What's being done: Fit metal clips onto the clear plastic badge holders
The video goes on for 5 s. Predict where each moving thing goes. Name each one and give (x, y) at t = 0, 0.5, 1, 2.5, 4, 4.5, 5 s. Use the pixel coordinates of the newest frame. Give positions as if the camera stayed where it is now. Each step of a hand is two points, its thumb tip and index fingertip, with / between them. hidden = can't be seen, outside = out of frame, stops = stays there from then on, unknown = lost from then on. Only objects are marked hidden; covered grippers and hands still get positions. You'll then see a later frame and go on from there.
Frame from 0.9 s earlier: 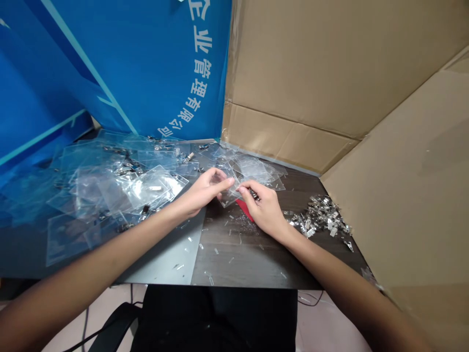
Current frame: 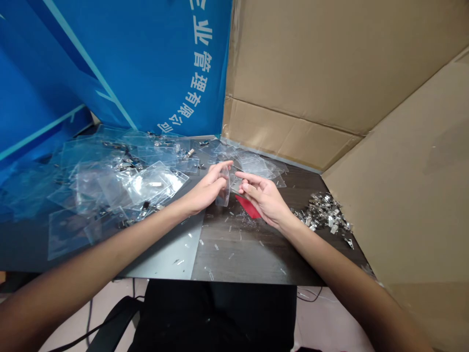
clear plastic badge holder: hidden hidden hidden hidden (228, 180) (229, 180) (234, 171)
left hand: (225, 186)/(233, 164) (229, 190)/(237, 166) (233, 188)/(237, 161) (238, 186)/(232, 169) unknown
right hand: (239, 185)/(236, 174) (234, 194)/(231, 191) (234, 187)/(238, 203) (235, 189)/(231, 186) (232, 198)/(229, 179) (244, 190)/(234, 185) (250, 177)/(245, 175)

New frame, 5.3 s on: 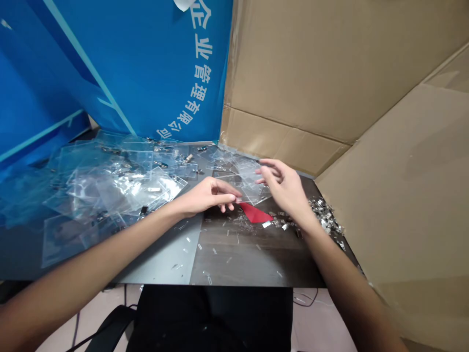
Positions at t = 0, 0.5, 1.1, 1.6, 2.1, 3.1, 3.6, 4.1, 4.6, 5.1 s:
clear plastic badge holder: (233, 193) (232, 195) (232, 193) (227, 200) (231, 198) (227, 193) (228, 198) (229, 198) (228, 191) (228, 185)
small metal clip: hidden hidden hidden (295, 194) (264, 192) (244, 201) (234, 197) (235, 199) (237, 193) (244, 198)
left hand: (239, 201)/(242, 201) (240, 197)/(235, 194) (235, 198)/(238, 187) (228, 194)/(244, 186) (236, 190)/(243, 189) (232, 191)/(234, 172) (237, 198)/(238, 179) (236, 198)/(238, 185) (235, 190)/(231, 171) (235, 191)/(223, 166)
right hand: (262, 170)/(260, 166) (303, 198)/(304, 193) (303, 198)/(300, 192) (292, 195)/(297, 192) (258, 183)/(263, 187) (236, 191)/(234, 197) (232, 197)/(236, 212) (228, 200)/(233, 213) (230, 197)/(237, 206) (236, 199)/(239, 206)

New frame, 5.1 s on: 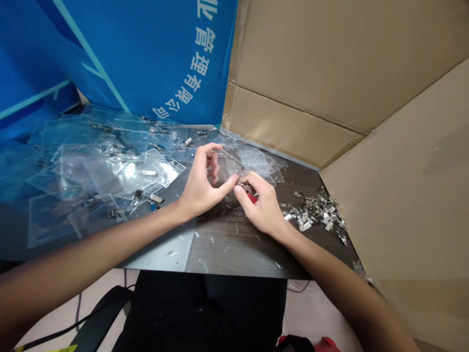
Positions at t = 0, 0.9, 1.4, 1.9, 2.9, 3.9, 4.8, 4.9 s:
clear plastic badge holder: (228, 171) (227, 173) (224, 172) (228, 165) (146, 124) (156, 130) stops
clear plastic badge holder: hidden hidden hidden hidden (222, 187) (222, 187) (225, 179) (229, 180)
pile of clear badge holders with clips: (105, 167) (105, 167) (105, 167) (105, 167) (105, 167) (94, 176) (95, 168) (89, 168)
left hand: (235, 178)/(224, 150) (233, 178)/(224, 154) (231, 177)/(226, 151) (228, 174)/(228, 138) (152, 120)/(148, 117) (130, 214)/(112, 172) (106, 184)/(114, 157) (106, 184)/(115, 165)
right hand: (236, 187)/(240, 195) (238, 187)/(233, 191) (237, 185)/(231, 191) (237, 182)/(233, 192) (221, 206)/(217, 196) (226, 201)/(217, 190) (224, 188)/(213, 187) (227, 187)/(215, 186)

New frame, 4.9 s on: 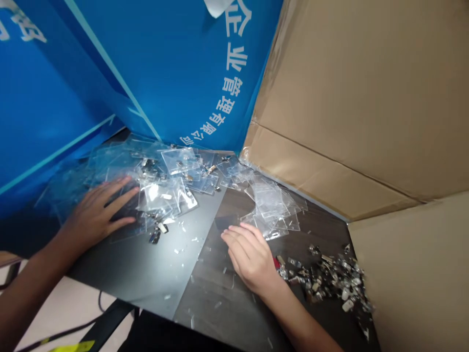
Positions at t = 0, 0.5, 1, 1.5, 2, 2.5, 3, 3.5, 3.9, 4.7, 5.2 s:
clear plastic badge holder: (236, 233) (237, 220) (230, 233) (240, 230) (227, 228) (233, 229) (236, 237) (234, 232) (231, 223) (233, 227) (234, 232)
small metal clip: hidden hidden (275, 273) (273, 275) (254, 240) (254, 252) (249, 254) (248, 260) (249, 246) (242, 243) (241, 248)
left hand: (131, 210)/(141, 193) (231, 234)/(242, 209) (234, 228)/(239, 215) (240, 227)/(232, 222) (235, 230)/(247, 219) (242, 228)/(243, 207) (243, 245)/(251, 210) (234, 239)/(253, 212) (232, 226)/(245, 202) (234, 224)/(238, 207) (238, 232)/(242, 212)
right hand: (232, 243)/(220, 239) (241, 249)/(232, 257) (265, 236)/(262, 235) (277, 280)/(276, 278) (255, 227)/(246, 230) (239, 241)/(240, 247) (242, 244)/(244, 258) (237, 249)/(233, 254) (249, 236)/(241, 235) (243, 238)/(248, 229) (235, 246)/(245, 235)

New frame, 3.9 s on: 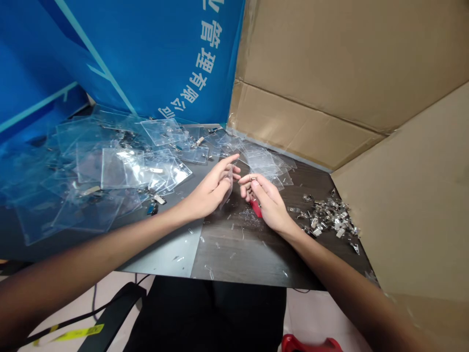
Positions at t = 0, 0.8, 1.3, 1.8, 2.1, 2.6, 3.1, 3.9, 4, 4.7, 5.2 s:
clear plastic badge holder: (229, 182) (231, 185) (233, 187) (234, 189) (234, 190) (238, 188) (237, 186) (233, 188) (232, 187) (235, 180) (234, 180)
small metal clip: (253, 184) (245, 186) (245, 188) (244, 189) (244, 190) (246, 190) (248, 189) (243, 184) stops
left hand: (231, 181)/(241, 157) (232, 180)/(234, 166) (238, 184)/(239, 168) (240, 186)/(243, 169) (242, 192)/(246, 166) (242, 194)/(246, 162) (242, 189)/(246, 171) (244, 189)/(247, 177) (241, 187)/(245, 175) (243, 186)/(239, 180) (244, 186)/(239, 184)
right hand: (250, 179)/(242, 184) (245, 183)/(247, 181) (239, 190)/(245, 185) (237, 193)/(243, 193) (238, 193)/(245, 194) (240, 190)/(247, 193) (242, 189)/(249, 192) (247, 189)/(245, 184) (247, 191)/(244, 184) (246, 186)/(245, 181) (245, 185)/(247, 181)

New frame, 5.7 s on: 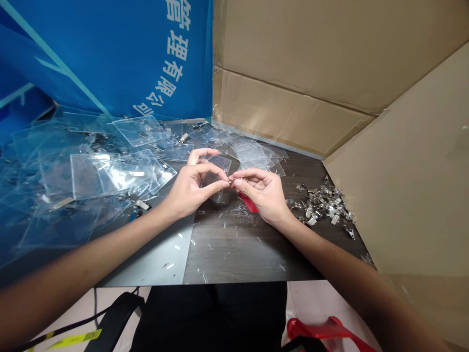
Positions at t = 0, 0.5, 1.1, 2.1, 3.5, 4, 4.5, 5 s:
clear plastic badge holder: (218, 178) (217, 178) (217, 179) (217, 180) (216, 181) (213, 189) (217, 185) (172, 155)
small metal clip: (231, 182) (231, 182) (231, 182) (231, 182) (235, 184) (237, 186) (236, 180) (196, 170)
left hand: (234, 183)/(226, 182) (234, 184)/(225, 183) (234, 183)/(225, 182) (230, 182)/(225, 181) (231, 184)/(212, 160) (237, 193)/(221, 162) (231, 187)/(224, 181) (186, 157)/(177, 138)
right hand: (232, 182)/(235, 178) (232, 181)/(234, 178) (230, 183)/(234, 180) (232, 183)/(236, 180) (230, 187)/(234, 182) (238, 189)/(247, 196) (235, 185)/(235, 179) (244, 178)/(243, 170)

